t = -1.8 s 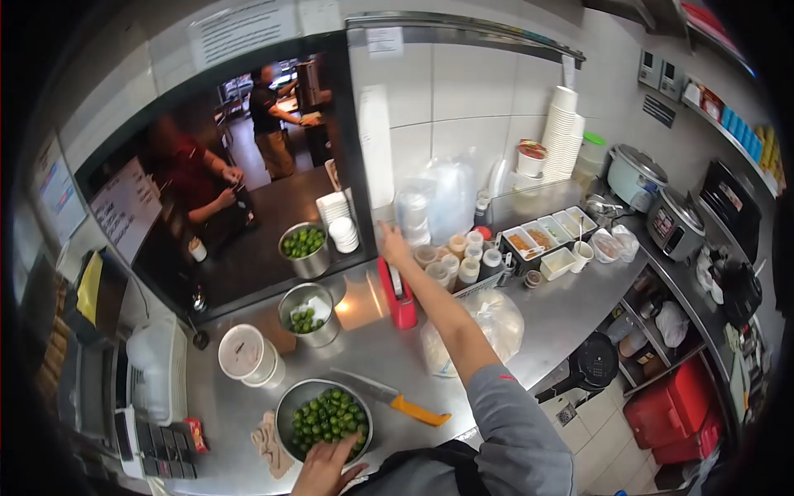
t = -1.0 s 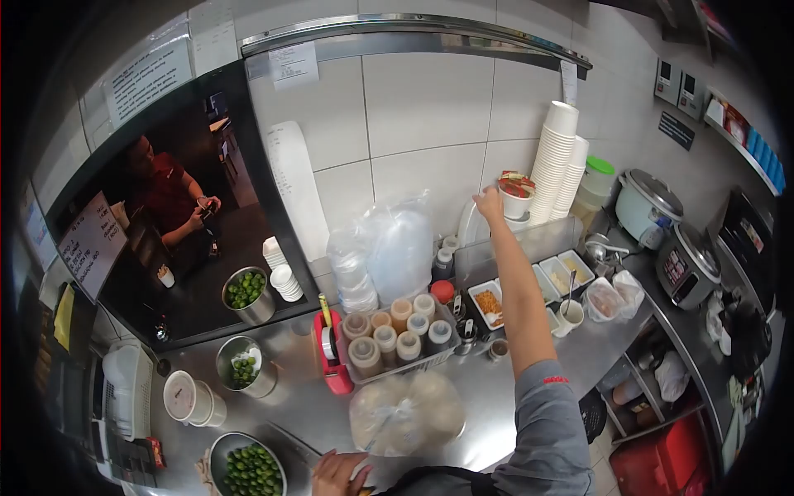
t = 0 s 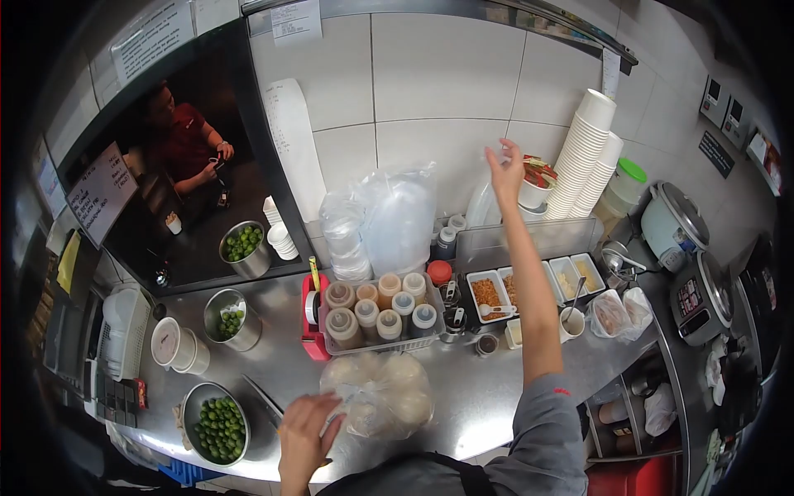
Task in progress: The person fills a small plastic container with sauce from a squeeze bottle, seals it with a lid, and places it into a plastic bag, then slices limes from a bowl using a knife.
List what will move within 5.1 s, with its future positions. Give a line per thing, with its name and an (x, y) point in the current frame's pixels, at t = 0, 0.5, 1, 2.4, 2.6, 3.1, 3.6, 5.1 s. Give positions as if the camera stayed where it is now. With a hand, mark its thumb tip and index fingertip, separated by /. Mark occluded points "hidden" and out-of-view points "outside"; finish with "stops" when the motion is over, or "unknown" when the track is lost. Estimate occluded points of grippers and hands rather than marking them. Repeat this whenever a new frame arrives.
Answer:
small clear plastic sauce cup with hinged lid: (502, 155) (370, 336) (366, 343) (261, 452) (266, 446) (299, 458) hidden (265, 429)
spare clear plastic sauce cups: (502, 157) (370, 343) (354, 352) (228, 468) (237, 465) (273, 474) hidden (247, 449)
left hand: (340, 421)/(337, 403) (379, 364)/(351, 324) (368, 374)/(363, 361) (254, 463)/(259, 457) (263, 465)/(269, 460) (285, 469)/(293, 461) (303, 456)/(312, 449) (265, 447)/(264, 437)
right hand: (488, 151)/(502, 144) (380, 345)/(369, 313) (380, 362)/(369, 328) (265, 463)/(253, 445) (274, 469)/(266, 448) (291, 474)/(299, 446) (313, 472)/(295, 456) (269, 455)/(262, 422)

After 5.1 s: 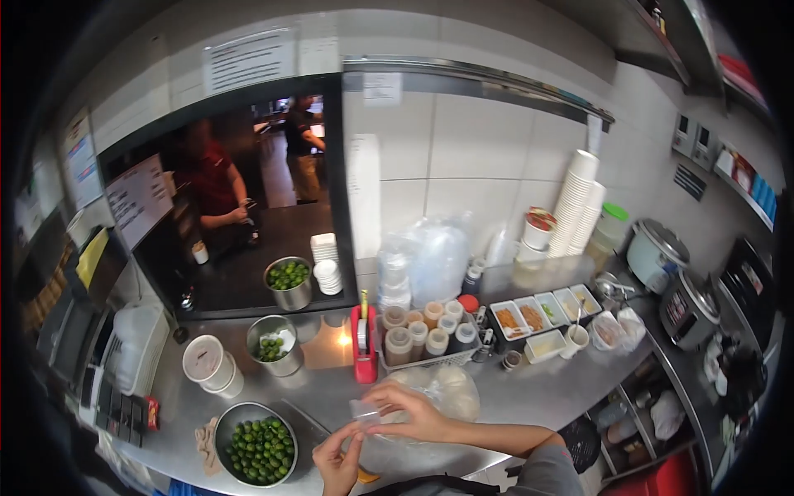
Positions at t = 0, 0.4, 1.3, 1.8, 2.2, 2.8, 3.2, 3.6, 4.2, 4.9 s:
small clear plastic sauce cup with hinged lid: (365, 413) (356, 403) (361, 387) (349, 392) (361, 396) (366, 424) (382, 439) (374, 443) (386, 438) (430, 398)
spare clear plastic sauce cups: (375, 414) (392, 412) (407, 392) (512, 227) (501, 233) stops
squeeze bottle of orange sauce: (453, 312) (453, 312) (453, 312) (453, 312) (453, 312) (465, 313) (537, 316) (549, 385) (519, 397) (498, 394)
left hand: (358, 436)/(357, 425) (359, 428)/(357, 420) (361, 408)/(361, 407) (345, 411)/(344, 409) (358, 405)/(357, 405) (347, 427)/(357, 424) (364, 437)/(375, 433) (353, 444)/(369, 438) (368, 440)/(385, 423) (438, 416)/(429, 383)
right hand: (373, 434)/(368, 402) (380, 421)/(380, 395) (407, 401)/(408, 373) (506, 226)/(516, 220) (501, 225)/(506, 218) (468, 318)/(469, 300) (552, 299)/(574, 276) (572, 368)/(561, 362) (546, 387)/(542, 385) (485, 400)/(505, 380)

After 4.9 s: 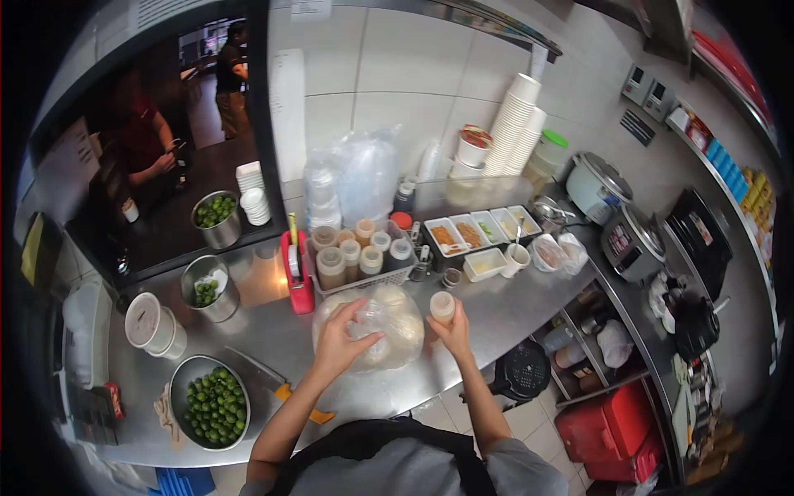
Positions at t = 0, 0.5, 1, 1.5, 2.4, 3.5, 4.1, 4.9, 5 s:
small clear plastic sauce cup with hinged lid: (368, 317) (361, 313) (354, 312) (354, 313) (339, 299) (266, 386) (253, 383) (238, 352) (241, 350)
squeeze bottle of orange sauce: (442, 312) (422, 285) (415, 276) (415, 277) (396, 254) (384, 229) stops
left hand: (379, 337)/(366, 300) (375, 330)/(359, 299) (368, 326)/(351, 298) (368, 327)/(350, 298) (353, 316)/(334, 284) (286, 399)/(263, 370) (251, 393)/(237, 360) (240, 352)/(248, 351) (242, 349)/(249, 348)
right hand: (429, 319)/(447, 297) (416, 296)/(400, 281) (404, 286)/(389, 276) (404, 287)/(392, 276) (385, 272)/(385, 234) (367, 215)/(368, 203) (275, 367)/(275, 376) (252, 345)/(253, 353) (251, 346)/(253, 351)

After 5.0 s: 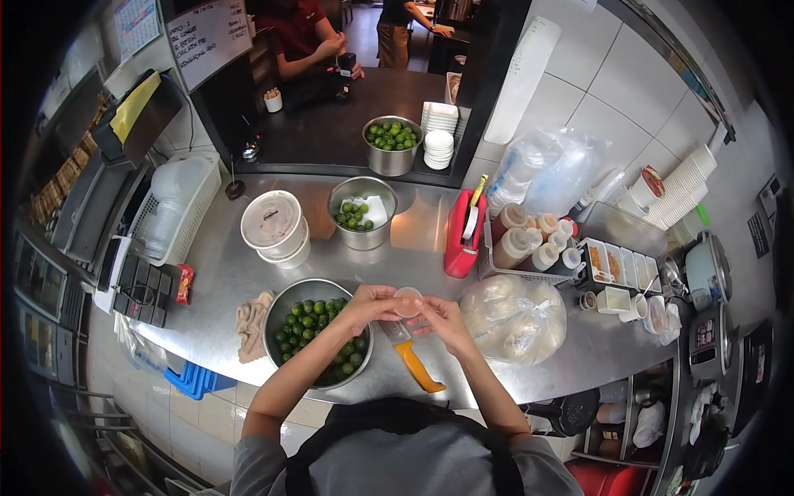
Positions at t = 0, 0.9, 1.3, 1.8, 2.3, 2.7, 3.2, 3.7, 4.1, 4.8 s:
small clear plastic sauce cup with hinged lid: (407, 303) (406, 284) (403, 285) (403, 285) hidden hidden hidden (409, 283) (416, 277) (409, 277)
small clear plastic bag: hidden (540, 156) (544, 126) (473, 237) (394, 330) (432, 346) (438, 312) (383, 272) (391, 268) (410, 283)
left hand: (406, 300)/(407, 299) (409, 285)/(398, 267) (450, 208)/(454, 206) (453, 243)/(454, 232) (447, 265)/(432, 271) (434, 292)/(434, 313) (410, 306)/(398, 305) (363, 267)/(374, 253) (367, 269)/(378, 254) (407, 288)/(416, 264)
right hand: (418, 301)/(410, 304) (527, 165)/(538, 141) (568, 101)/(575, 100) (469, 236)/(489, 206) (449, 289)/(446, 293) (481, 356)/(454, 358) (476, 328)/(469, 314) (417, 276)/(420, 272) (426, 273)/(429, 270) (419, 270)/(421, 265)

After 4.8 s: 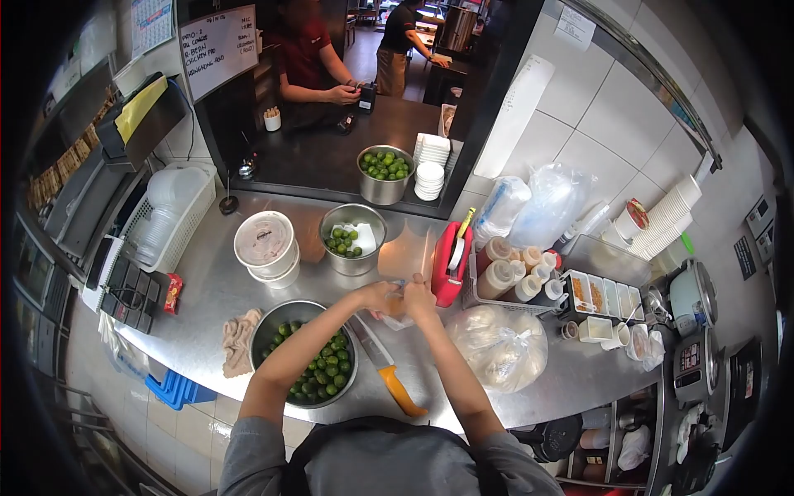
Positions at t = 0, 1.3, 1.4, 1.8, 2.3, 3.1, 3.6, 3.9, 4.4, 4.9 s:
small clear plastic bag: (396, 310) (413, 290) (415, 282) (407, 274) (404, 276) (413, 263) (415, 257) (411, 265) (399, 267) (416, 277)
left hand: (393, 315)/(402, 291) (399, 313)/(395, 293) (398, 315)/(394, 296) (397, 310)/(391, 292) (386, 312)/(380, 292) (418, 302)/(418, 272) (416, 317)/(412, 281) (409, 314)/(407, 281) (403, 323)/(397, 296) (411, 326)/(407, 320)
right hand: (405, 298)/(407, 293) (422, 273)/(419, 268) (426, 253)/(424, 245) (424, 240)/(421, 239) (453, 253)/(448, 239) (402, 263)/(406, 255) (393, 274)/(394, 262) (391, 281)/(388, 270) (388, 276)/(387, 269) (410, 261)/(396, 268)

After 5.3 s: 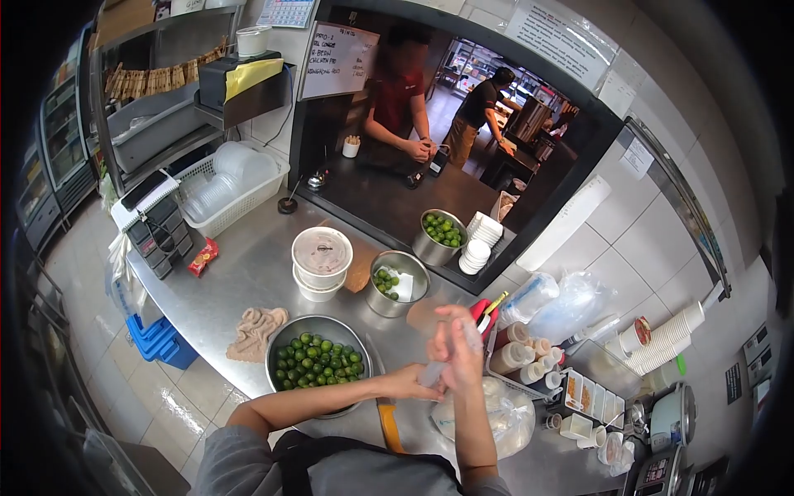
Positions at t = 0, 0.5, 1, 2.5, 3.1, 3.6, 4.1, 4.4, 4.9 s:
small clear plastic bag: (447, 353) (455, 365) (449, 342) (422, 379) (437, 376) (427, 385) (416, 414) (400, 452) (269, 279)
left hand: (442, 398)/(439, 392) (417, 393)/(416, 386) (417, 381)/(413, 370) (398, 374)/(402, 366) (412, 387)/(414, 380) (406, 394)/(413, 395) (412, 427)/(412, 417) (414, 441)/(419, 441) (266, 279)/(273, 277)
right hand: (459, 320)/(440, 312) (434, 384)/(428, 371) (441, 380)/(434, 363) (444, 366)/(423, 374) (411, 393)/(438, 385) (416, 401)/(439, 388) (425, 432)/(428, 422) (412, 442)/(419, 432) (400, 421)/(415, 413)

